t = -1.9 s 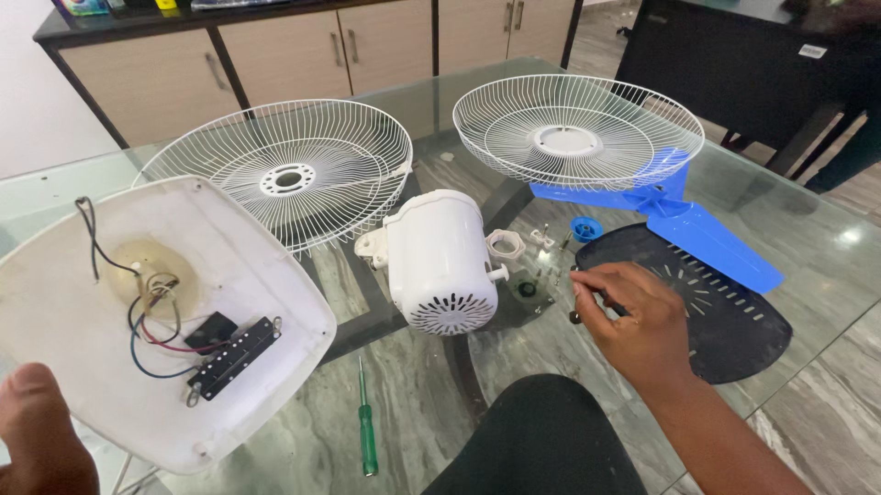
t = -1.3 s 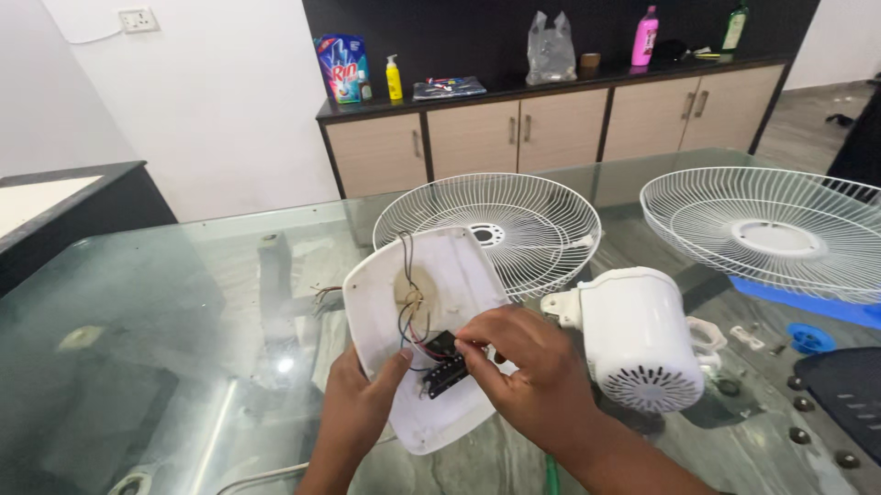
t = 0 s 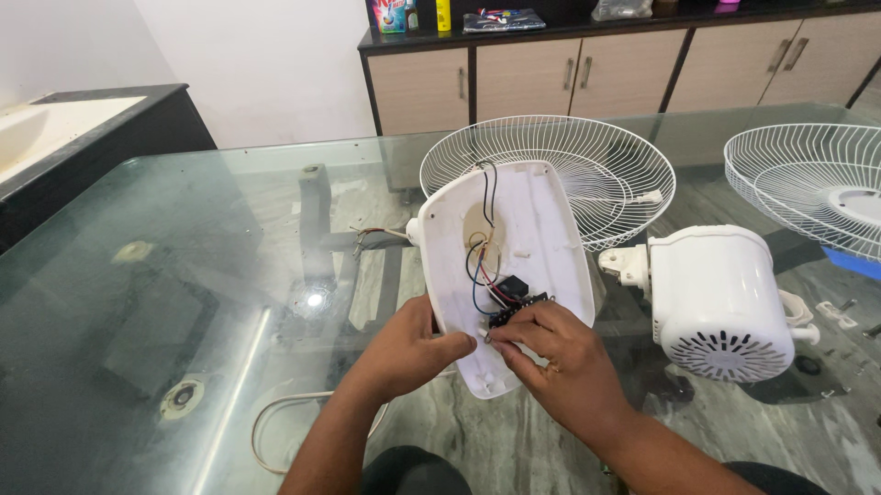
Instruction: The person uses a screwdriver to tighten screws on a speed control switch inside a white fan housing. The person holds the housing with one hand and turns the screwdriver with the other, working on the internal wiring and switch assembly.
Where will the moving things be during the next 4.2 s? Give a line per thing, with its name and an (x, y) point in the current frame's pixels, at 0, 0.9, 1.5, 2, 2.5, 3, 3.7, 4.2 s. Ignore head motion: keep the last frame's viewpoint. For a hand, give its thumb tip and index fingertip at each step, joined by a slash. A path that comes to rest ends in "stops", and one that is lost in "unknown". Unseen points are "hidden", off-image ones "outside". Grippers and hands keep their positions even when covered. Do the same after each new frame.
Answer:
white fan base housing with switch and wires: (504, 268) (505, 270) (506, 272) (505, 271) (505, 272) (492, 270) (477, 273) (484, 278)
left hand: (467, 343)/(474, 325) (467, 342)/(475, 322) (467, 343)/(476, 324) (472, 340)/(477, 323) (472, 342)/(480, 325) (466, 340)/(472, 328) (463, 338)/(461, 312) (462, 340)/(465, 316)
right hand: (501, 350)/(496, 334) (498, 351)/(497, 336) (498, 355)/(501, 335) (499, 354)/(504, 334) (497, 355)/(500, 340) (500, 344)/(513, 335) outside (875, 336)/outside

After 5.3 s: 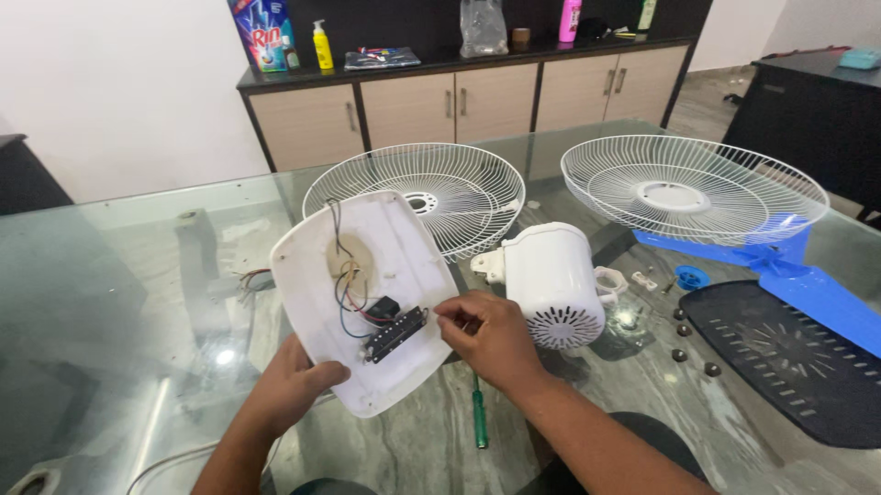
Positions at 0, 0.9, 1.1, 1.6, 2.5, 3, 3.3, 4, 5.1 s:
left hand: (341, 374)/(352, 340) (349, 375)/(361, 350) (347, 375)/(361, 346) (340, 376)/(343, 347) (349, 374)/(364, 354) stops
right hand: (439, 323)/(438, 313) (438, 324)/(437, 315) (437, 324)/(437, 313) (441, 323)/(443, 316) (442, 322)/(446, 317) (439, 322)/(442, 316) (438, 319)/(445, 315) (438, 326)/(444, 320) (444, 314)/(446, 296)

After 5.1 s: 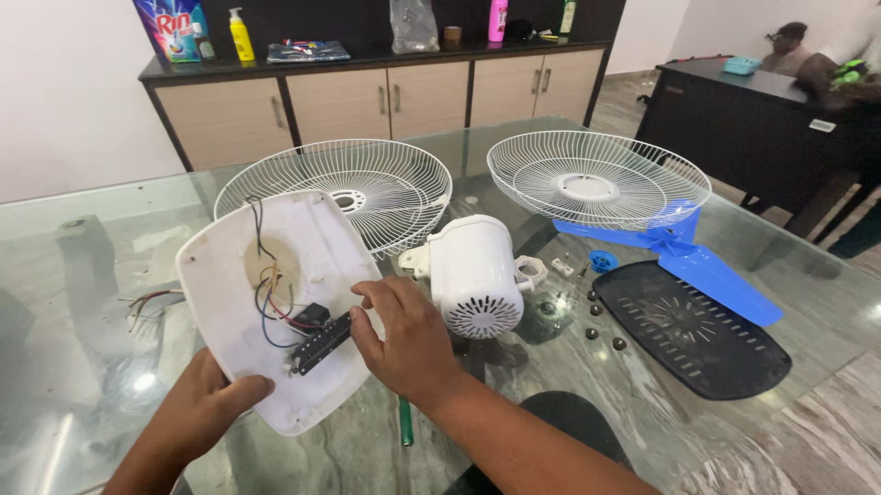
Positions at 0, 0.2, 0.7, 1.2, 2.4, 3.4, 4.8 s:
green-handled screwdriver: (406, 417) (406, 417) (406, 417) (406, 417) (324, 393) (333, 402) (324, 405)
right hand: (359, 314)/(361, 296) (366, 306)/(364, 290) (331, 360)/(338, 346) (401, 304)/(406, 289) (339, 409)/(335, 385) (329, 413)/(331, 390) (320, 418)/(322, 391)

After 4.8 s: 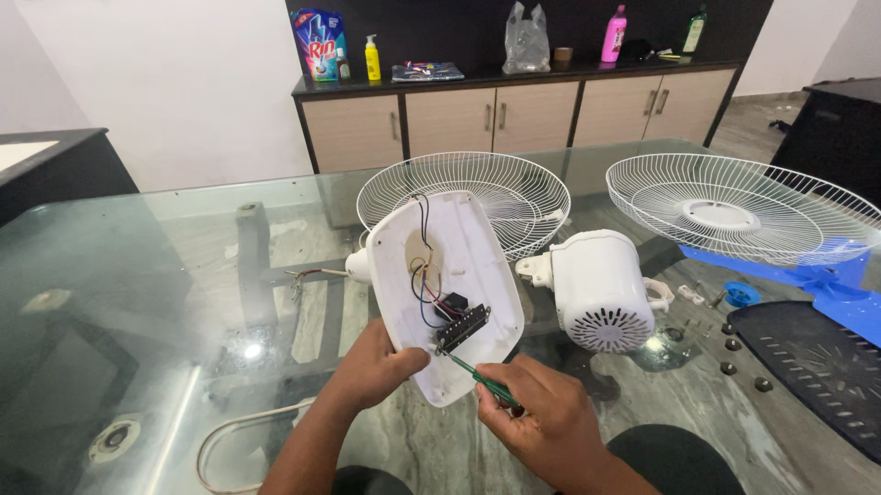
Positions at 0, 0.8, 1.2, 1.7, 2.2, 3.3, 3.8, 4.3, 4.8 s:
white fan base housing with switch and wires: (445, 296) (446, 295) (441, 290) (434, 293) (438, 295) (442, 295) (444, 295) (445, 298) (426, 295)
green-handled screwdriver: (483, 381) (490, 374) (491, 377) (519, 349) (517, 357) (685, 293) (498, 374) (497, 378) (489, 373)
right hand: (479, 392)/(483, 368) (478, 369)/(495, 365) (478, 383)/(478, 362) (506, 358)/(499, 333) (498, 381)/(495, 338) (668, 287)/(667, 278) (496, 380)/(494, 353) (485, 384)/(482, 362) (485, 385)/(481, 363)

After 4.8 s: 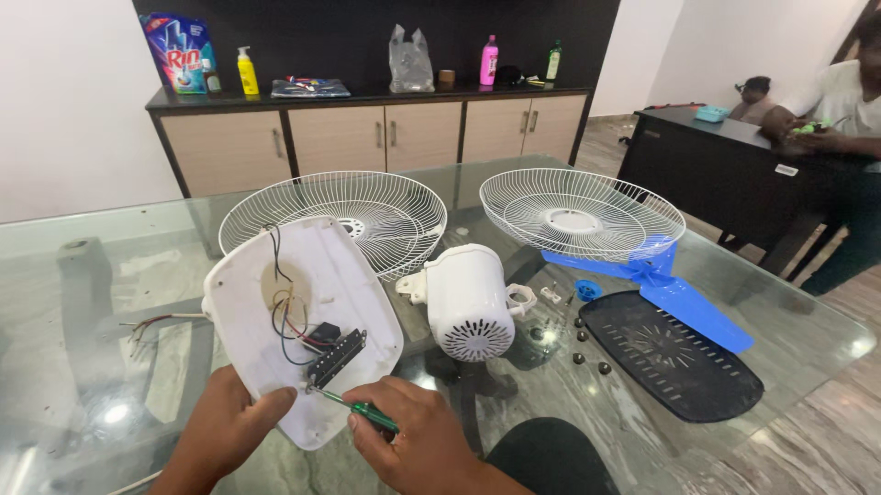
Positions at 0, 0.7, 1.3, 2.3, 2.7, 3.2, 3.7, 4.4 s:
white fan base housing with switch and wires: (303, 329) (318, 323) (319, 325) (321, 321) (313, 321) (309, 318) (310, 321) (321, 324)
green-handled screwdriver: (359, 408) (367, 407) (368, 405) (361, 392) (355, 384) (357, 385) (366, 379) (368, 396)
right hand: (358, 420)/(354, 398) (362, 421)/(358, 400) (361, 419)/(356, 397) (354, 400)/(364, 382) (348, 390)/(363, 390) (352, 400)/(368, 384) (345, 383)/(365, 382) (352, 402)/(362, 388)

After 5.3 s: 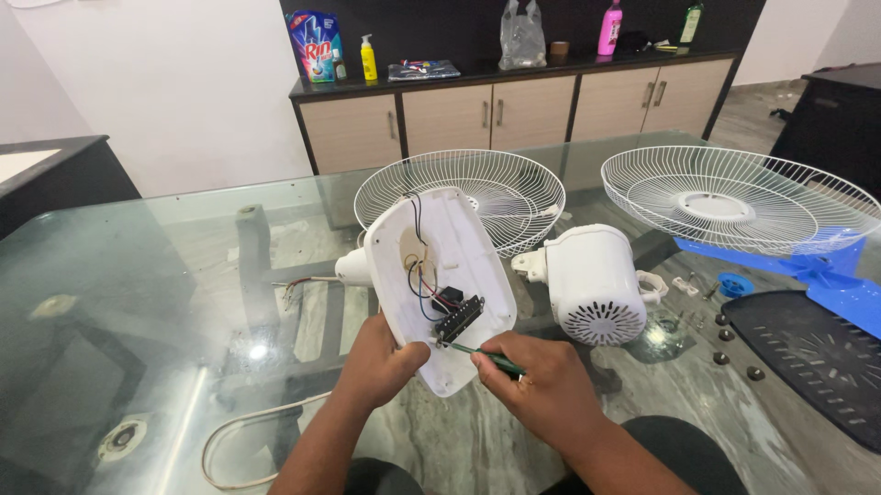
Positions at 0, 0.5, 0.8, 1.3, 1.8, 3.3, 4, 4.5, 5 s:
green-handled screwdriver: (489, 359) (487, 356) (486, 357) (487, 357) (491, 356) (736, 393) (685, 400) (701, 415) (698, 404)
right hand: (478, 363)/(485, 350) (476, 365)/(482, 349) (472, 361)/(481, 353) (478, 367)/(483, 347) (479, 358)/(486, 354) (716, 387)/(708, 376) (677, 406)/(665, 376) (693, 422)/(675, 401) (698, 415)/(672, 384)

